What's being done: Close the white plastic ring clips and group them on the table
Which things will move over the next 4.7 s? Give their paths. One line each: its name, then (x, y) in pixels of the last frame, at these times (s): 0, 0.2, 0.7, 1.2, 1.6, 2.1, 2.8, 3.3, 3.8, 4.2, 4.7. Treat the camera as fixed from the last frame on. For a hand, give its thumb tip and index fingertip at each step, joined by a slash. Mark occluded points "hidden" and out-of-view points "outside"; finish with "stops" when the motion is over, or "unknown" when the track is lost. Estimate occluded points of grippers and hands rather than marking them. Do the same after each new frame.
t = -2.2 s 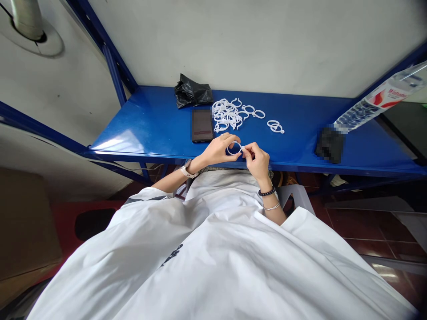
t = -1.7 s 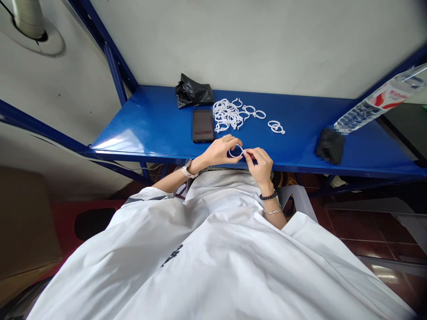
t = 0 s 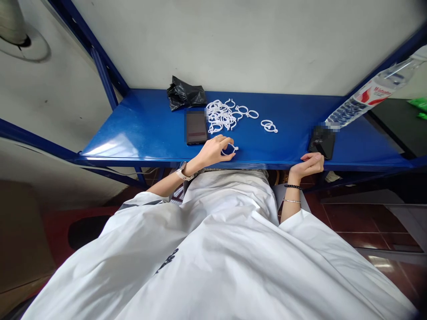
right hand: (324, 156)/(303, 160) (324, 157)/(303, 160) (324, 158)/(303, 160) (256, 121)/(258, 137) (238, 145)/(238, 145) (237, 151)/(237, 152) (238, 153)/(240, 157) (238, 154)/(239, 158) (239, 154)/(238, 157) (239, 154)/(239, 157) (239, 155)/(236, 154)

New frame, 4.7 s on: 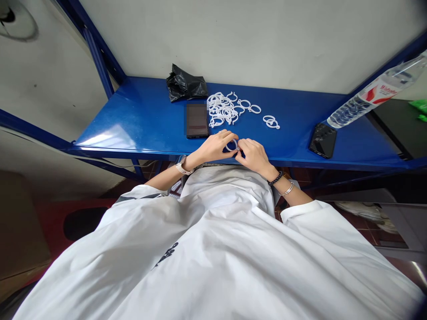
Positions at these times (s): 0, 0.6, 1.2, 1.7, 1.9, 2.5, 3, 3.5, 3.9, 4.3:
left hand: (236, 150)/(237, 141) (237, 150)/(236, 141) (236, 151)/(237, 142) (237, 149)/(237, 140) (238, 148)/(236, 139) (234, 151)/(235, 143) (233, 147)/(234, 145) (229, 143)/(234, 142) (237, 148)/(229, 149) (239, 147)/(229, 151)
right hand: (239, 151)/(237, 150) (240, 150)/(239, 152) (242, 151)/(240, 153) (240, 149)/(239, 151) (239, 148)/(238, 150) (240, 146)/(239, 146) (238, 148)/(237, 152) (231, 155)/(230, 158) (241, 146)/(237, 146) (242, 148)/(235, 146)

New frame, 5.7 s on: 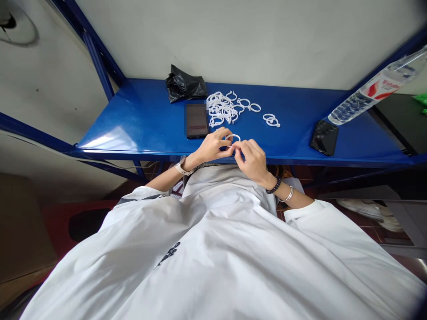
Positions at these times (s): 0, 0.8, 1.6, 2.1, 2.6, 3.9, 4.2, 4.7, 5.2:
left hand: (236, 147)/(227, 152) (234, 153)/(235, 143) (237, 152)/(238, 142) (237, 151)/(235, 141) (237, 149)/(239, 134) (235, 152)/(231, 146) (236, 150)/(228, 147) (236, 153)/(232, 147) (237, 151)/(237, 139)
right hand: (237, 149)/(229, 149) (237, 154)/(228, 152) (243, 148)/(238, 143) (241, 148)/(238, 145) (241, 147)/(239, 147) (239, 147)/(237, 146) (240, 146)/(237, 144) (239, 147)/(237, 146) (240, 146)/(241, 147)

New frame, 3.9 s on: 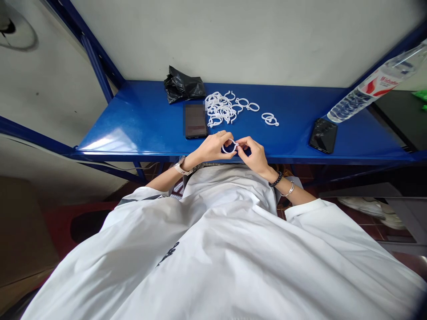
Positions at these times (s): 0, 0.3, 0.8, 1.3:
left hand: (234, 151)/(230, 146) (235, 150)/(227, 147) (235, 153)/(231, 146) (236, 150)/(236, 138)

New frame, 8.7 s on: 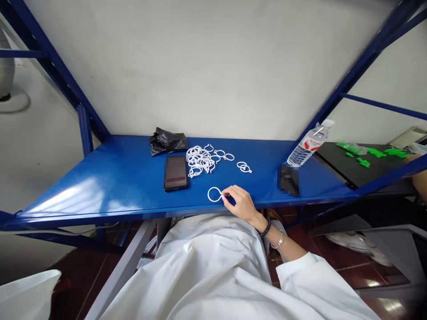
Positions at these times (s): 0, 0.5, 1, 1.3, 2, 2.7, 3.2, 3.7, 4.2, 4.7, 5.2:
white plastic ring clip: (214, 195) (203, 216) (206, 220) (208, 223) (218, 168) (211, 193) (210, 195) (207, 192) (208, 192) (212, 179) (210, 178)
right hand: (224, 195)/(222, 196) (213, 216)/(211, 216) (202, 236)/(202, 240) (212, 216)/(212, 220) (226, 165)/(225, 169) (216, 186)/(214, 189) (216, 191)/(214, 189) (216, 191)/(217, 194) (216, 191)/(219, 194) (218, 175)/(221, 179) (217, 175)/(219, 178)

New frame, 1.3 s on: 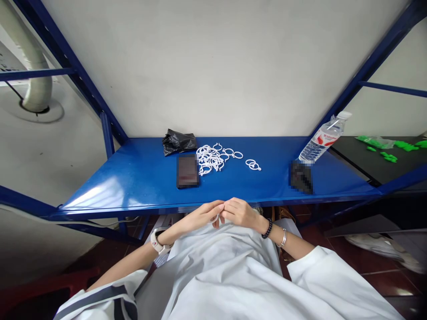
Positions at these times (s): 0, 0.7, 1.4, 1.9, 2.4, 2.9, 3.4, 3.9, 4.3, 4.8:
white plastic ring clip: (219, 219) (227, 166) (221, 190) (220, 192) (217, 189) (218, 189) (221, 177) (219, 176) (218, 178) (217, 179)
left hand: (226, 205)/(228, 214) (228, 155)/(228, 160) (228, 192)/(227, 186) (224, 194)/(227, 186) (223, 191)/(220, 176) (226, 190)/(217, 172) (226, 173)/(224, 171) (225, 173)/(219, 168) (225, 174)/(222, 171) (223, 176)/(221, 173)
right hand: (222, 212)/(223, 216) (234, 162)/(234, 166) (225, 184)/(224, 186) (226, 188)/(223, 187) (225, 188)/(227, 191) (225, 188)/(228, 191) (227, 172)/(230, 176) (226, 173)/(227, 176) (224, 176)/(224, 181) (222, 177)/(224, 182)

